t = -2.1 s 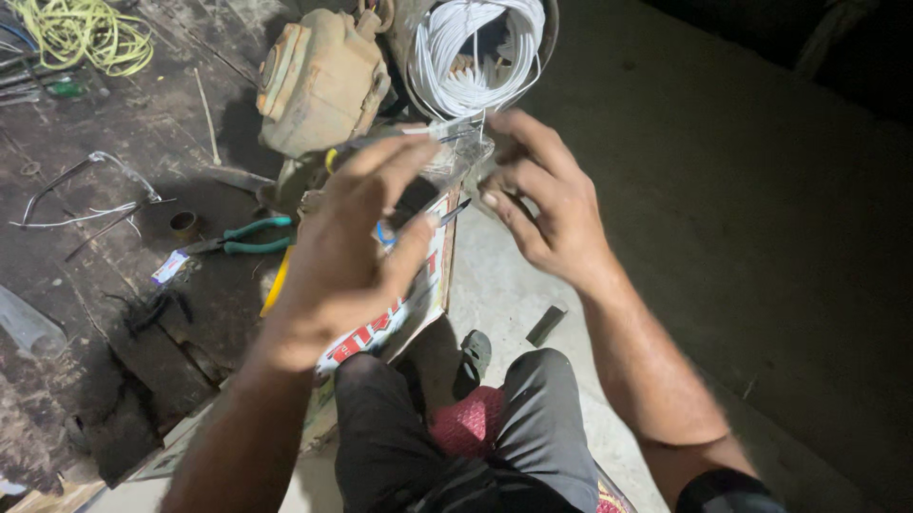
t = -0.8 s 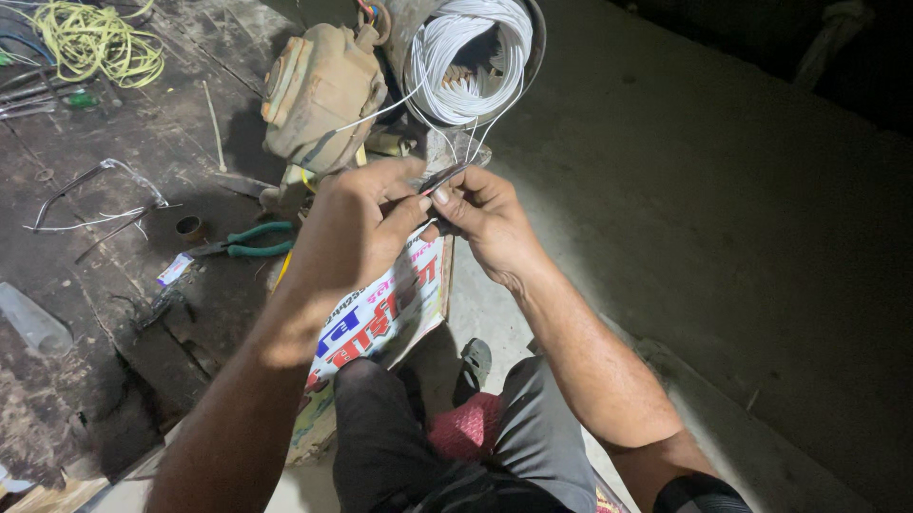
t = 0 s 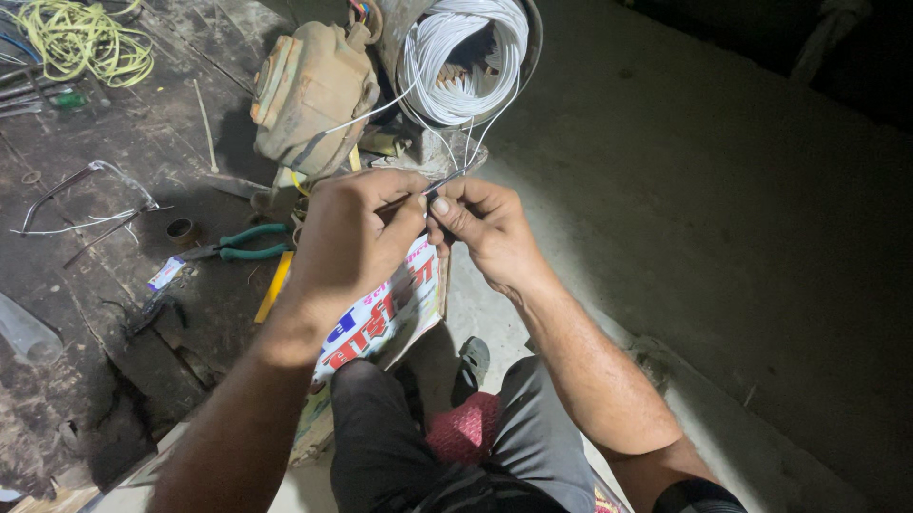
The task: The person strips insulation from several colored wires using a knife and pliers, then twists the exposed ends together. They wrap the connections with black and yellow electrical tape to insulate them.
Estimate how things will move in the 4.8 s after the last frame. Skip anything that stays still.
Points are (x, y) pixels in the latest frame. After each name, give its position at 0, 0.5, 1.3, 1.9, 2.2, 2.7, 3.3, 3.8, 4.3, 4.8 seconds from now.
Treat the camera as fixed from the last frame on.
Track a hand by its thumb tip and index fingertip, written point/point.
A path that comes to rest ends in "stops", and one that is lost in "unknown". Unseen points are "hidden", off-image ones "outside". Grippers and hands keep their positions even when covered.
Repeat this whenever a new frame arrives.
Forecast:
black electrical tape strip: (431, 198) (453, 229) (412, 140) (428, 197) (446, 192) (400, 156) (434, 194) (441, 167) (449, 158) (433, 196)
red wire with spliced end: (408, 197) (418, 195) (398, 187) (408, 185) (393, 184) (419, 173) (404, 187) (418, 186) (397, 186) (395, 186)
left hand: (417, 195)/(424, 181) (415, 192)/(416, 177) (410, 185)/(406, 171) (409, 196)/(419, 191) (397, 186)/(401, 168) (410, 192)/(409, 182) (417, 185)/(429, 175) (421, 193)/(412, 190) (418, 181)/(414, 168) (412, 183)/(413, 168)
right hand: (436, 203)/(427, 205) (478, 281)/(466, 277) (419, 96)/(427, 137) (423, 218)/(412, 201) (471, 210)/(458, 206) (418, 136)/(420, 155) (428, 216)/(420, 203) (468, 160)/(469, 174) (472, 130)/(472, 145) (447, 215)/(435, 217)

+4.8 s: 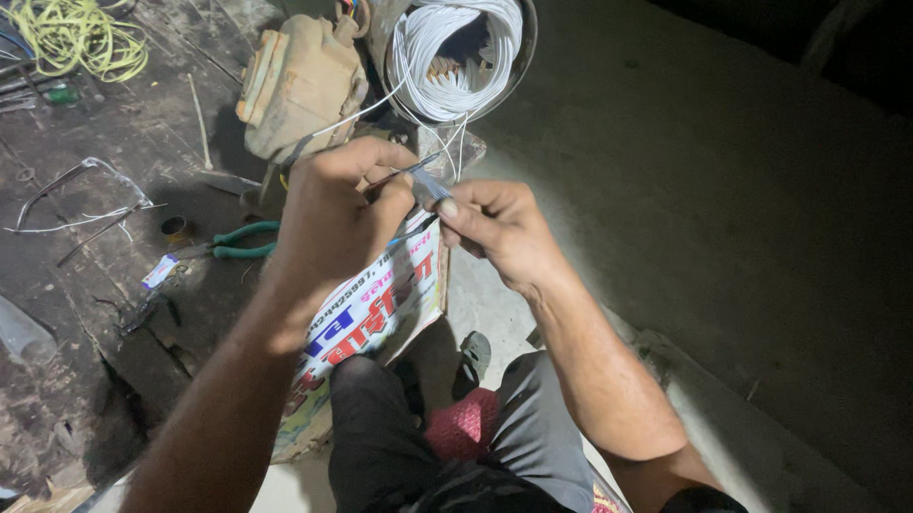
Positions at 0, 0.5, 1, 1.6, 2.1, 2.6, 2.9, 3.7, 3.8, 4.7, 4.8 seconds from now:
black electrical tape strip: (429, 190) (422, 151) (431, 190) (457, 185) (427, 147) (438, 197) (444, 182) (449, 155) (440, 172) (430, 134) (424, 139)
red wire with spliced end: (389, 180) (422, 164) (400, 176) (394, 182) (397, 181) (400, 180) (396, 176) (402, 177) stops
left hand: (407, 176)/(408, 160) (412, 179)/(411, 162) (422, 179)/(431, 164) (405, 186)/(411, 177) (412, 178)/(414, 167) (422, 181)/(425, 167) (415, 175)/(417, 155) (426, 173)/(427, 154) (426, 174)/(434, 153) (423, 177)/(427, 154) (424, 171)/(426, 156)
right hand: (444, 208)/(432, 210) (402, 119)/(423, 144) (441, 197)/(430, 168) (482, 207)/(479, 212) (436, 115)/(432, 141) (450, 191)/(422, 188) (460, 209)/(447, 208) (458, 118)/(464, 145) (457, 166)/(448, 155) (415, 101)/(435, 122) (402, 103)/(422, 122)

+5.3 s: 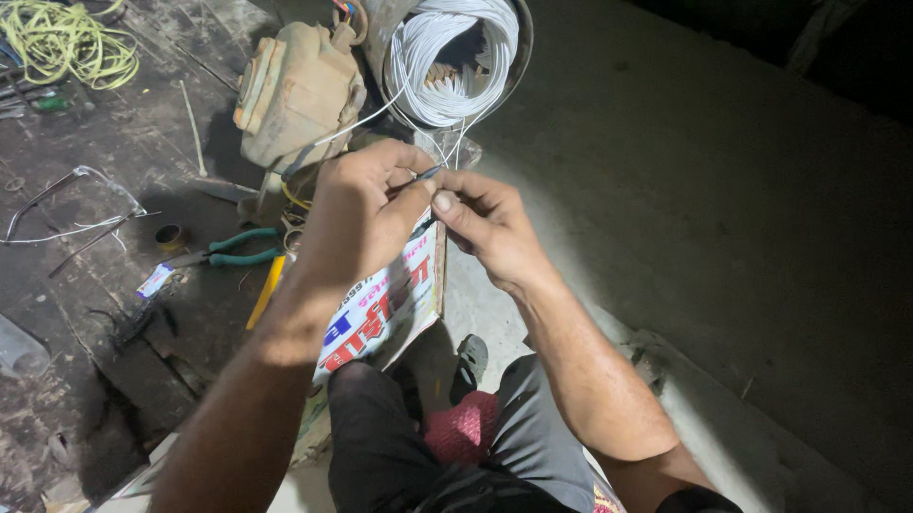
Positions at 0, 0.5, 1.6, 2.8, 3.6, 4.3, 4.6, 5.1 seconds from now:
black electrical tape strip: (431, 182) (441, 185) (436, 168) (421, 171) (429, 162) (429, 174) stops
right hand: (441, 201)/(426, 184) (449, 205)/(441, 214) (446, 185)/(456, 166) (445, 147)/(428, 116) (448, 148)/(460, 126) (433, 179)/(439, 137) (452, 188)/(461, 170) (415, 145)/(417, 124)

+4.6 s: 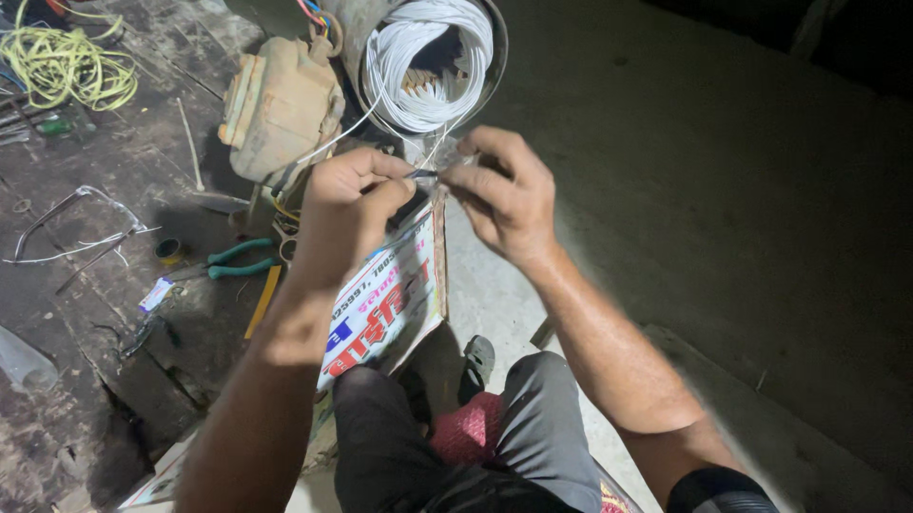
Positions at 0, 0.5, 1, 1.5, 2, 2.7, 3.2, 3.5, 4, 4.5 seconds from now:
left hand: (408, 187)/(416, 181) (408, 179)/(410, 164) (419, 187)/(428, 175) (418, 189)/(414, 181) (421, 179)/(417, 164) (422, 183)/(428, 166) (419, 188)/(426, 163) (418, 180)/(425, 161) (437, 191)/(436, 188) (411, 165)/(406, 148)
right hand: (442, 186)/(449, 168) (403, 145)/(405, 124) (430, 181)/(434, 142) (428, 157)/(426, 140) (425, 156)/(415, 141) (431, 168)/(434, 157) (428, 165)/(432, 153) (429, 164)/(433, 155) (430, 165)/(428, 157) (435, 179)/(431, 165)

